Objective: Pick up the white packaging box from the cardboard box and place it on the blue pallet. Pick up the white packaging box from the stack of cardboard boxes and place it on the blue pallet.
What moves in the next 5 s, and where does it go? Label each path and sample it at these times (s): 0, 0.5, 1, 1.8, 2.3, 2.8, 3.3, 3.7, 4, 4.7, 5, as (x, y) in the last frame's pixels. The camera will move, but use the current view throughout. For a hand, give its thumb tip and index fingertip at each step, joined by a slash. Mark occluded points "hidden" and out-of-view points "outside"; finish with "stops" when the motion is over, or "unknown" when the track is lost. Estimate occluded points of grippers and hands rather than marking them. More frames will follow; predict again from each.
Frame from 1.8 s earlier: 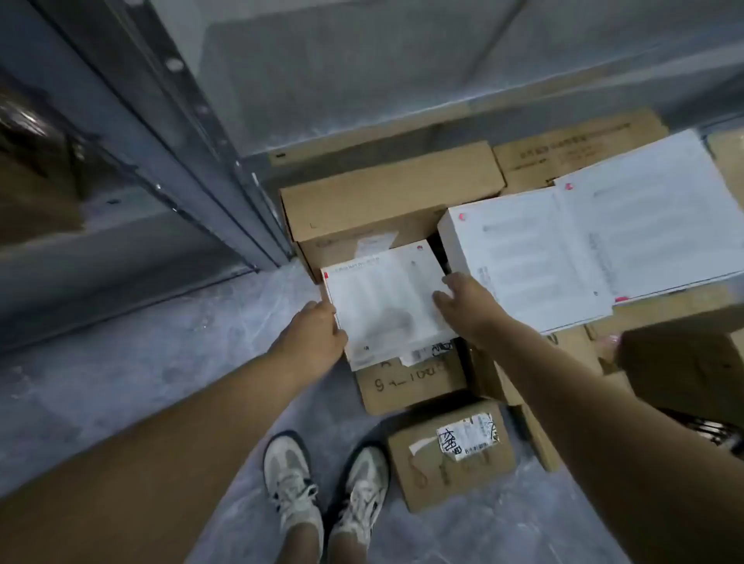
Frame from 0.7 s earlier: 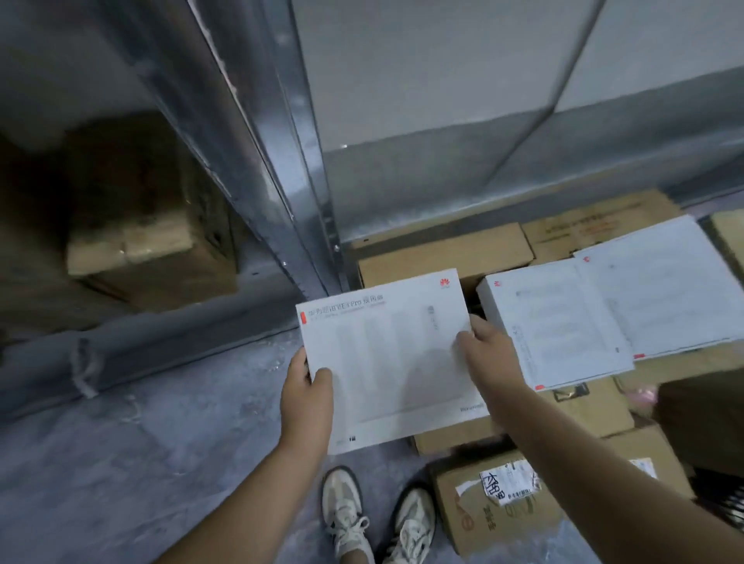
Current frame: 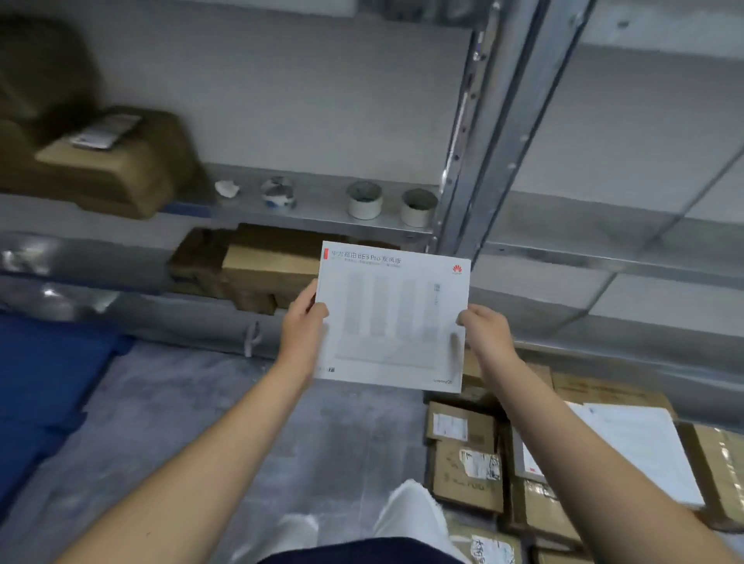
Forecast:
white Huawei router box: (392, 316) outside outside outside outside outside outside outside outside outside outside
left hand: (323, 312)/(336, 276) outside outside outside outside outside outside outside outside outside outside
right hand: (464, 323)/(460, 325) (103, 299)/(77, 281) outside outside outside outside outside outside outside outside outside

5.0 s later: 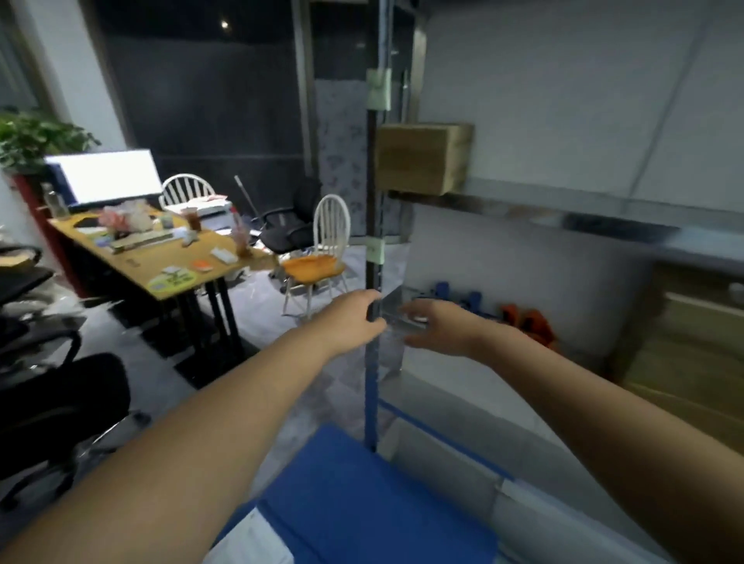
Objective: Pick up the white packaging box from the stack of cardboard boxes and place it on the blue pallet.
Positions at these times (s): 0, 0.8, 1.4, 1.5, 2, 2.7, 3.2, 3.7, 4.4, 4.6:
left hand: (386, 321)/(383, 296) outside unknown
right hand: (403, 339)/(400, 312) outside unknown

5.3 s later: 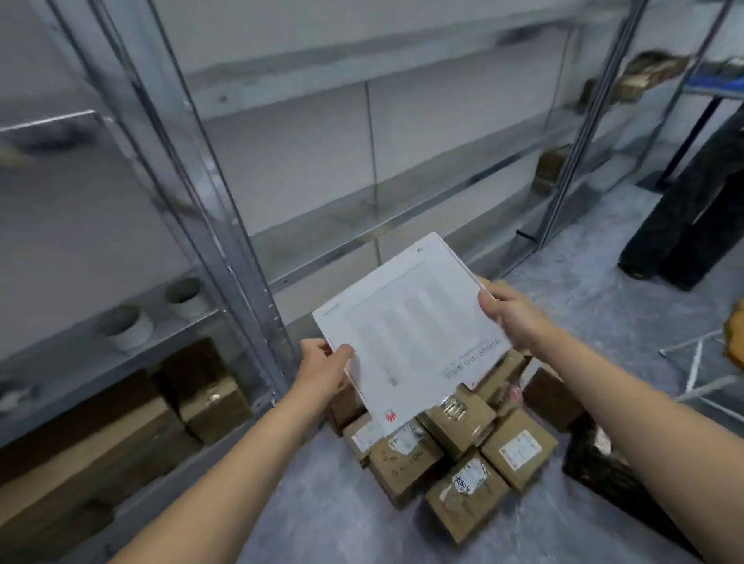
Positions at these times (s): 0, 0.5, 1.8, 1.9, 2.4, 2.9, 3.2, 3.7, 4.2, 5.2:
white Huawei router box: (413, 331) (286, 358) outside outside hidden hidden hidden hidden hidden hidden
left hand: (347, 349)/(335, 351) (185, 299)/(151, 236) outside outside unknown
right hand: (478, 299)/(466, 285) (250, 296)/(211, 270) (50, 375)/(1, 353) outside unknown

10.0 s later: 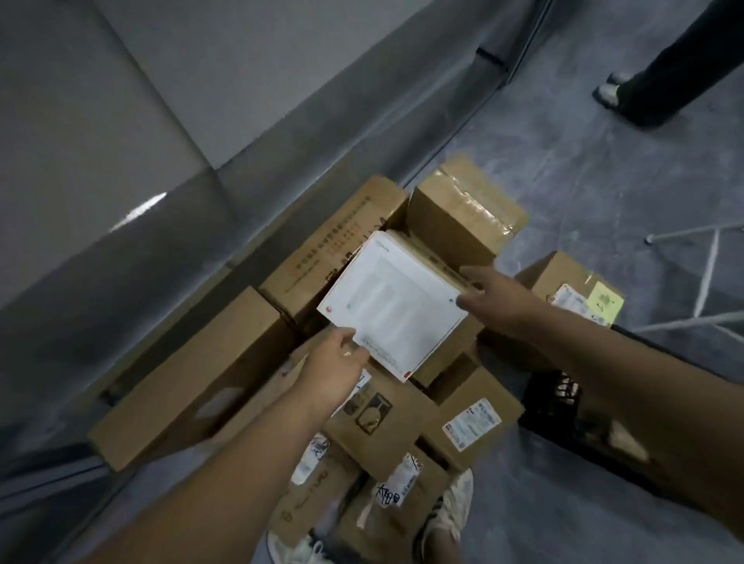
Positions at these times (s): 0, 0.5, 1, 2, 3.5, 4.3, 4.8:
white Huawei router box: (393, 305) (392, 300) (449, 262) hidden hidden hidden hidden
left hand: (362, 347)/(356, 331) (360, 340)/(361, 342) (364, 292)/(369, 259) unknown
right hand: (455, 293)/(461, 266) (408, 280)/(416, 269) (503, 230)/(503, 257) unknown

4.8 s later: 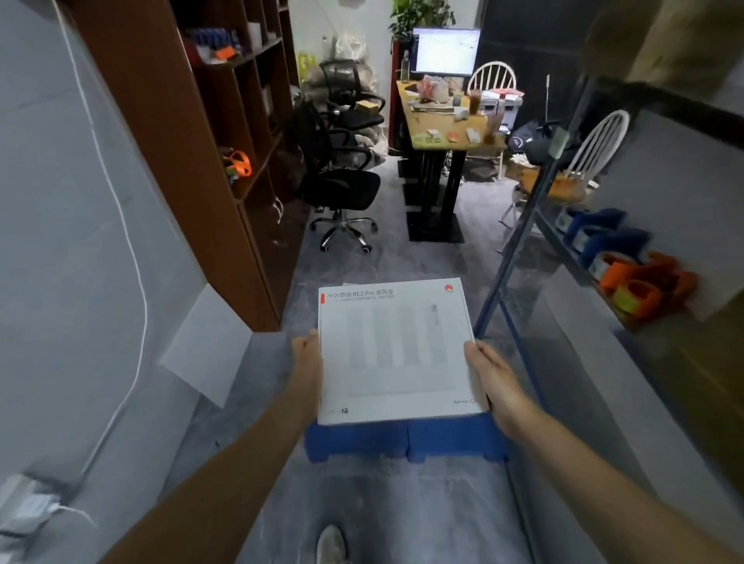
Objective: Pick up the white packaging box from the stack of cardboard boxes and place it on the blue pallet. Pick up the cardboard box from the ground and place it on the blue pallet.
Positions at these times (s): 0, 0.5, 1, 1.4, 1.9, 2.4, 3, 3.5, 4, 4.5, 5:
white Huawei router box: (400, 350) (373, 235) (380, 198) (363, 203) (358, 265) (360, 292) (362, 290) (362, 290) hidden hidden hidden
left hand: (319, 329)/(325, 338) (317, 231)/(327, 246) (334, 199)/(338, 204) (329, 208)/(334, 206) (334, 266)/(337, 264) (335, 297)/(342, 292) (369, 232)/(370, 225) (434, 158)/(440, 142) (511, 191)/(544, 166) outside unknown
right hand: (465, 343)/(457, 341) (424, 236)/(417, 236) (421, 205)/(418, 200) (396, 209)/(395, 209) (383, 271)/(381, 268) (379, 300)/(380, 295) (395, 231)/(400, 231) (440, 149)/(454, 151) (526, 199)/(538, 206) outside unknown

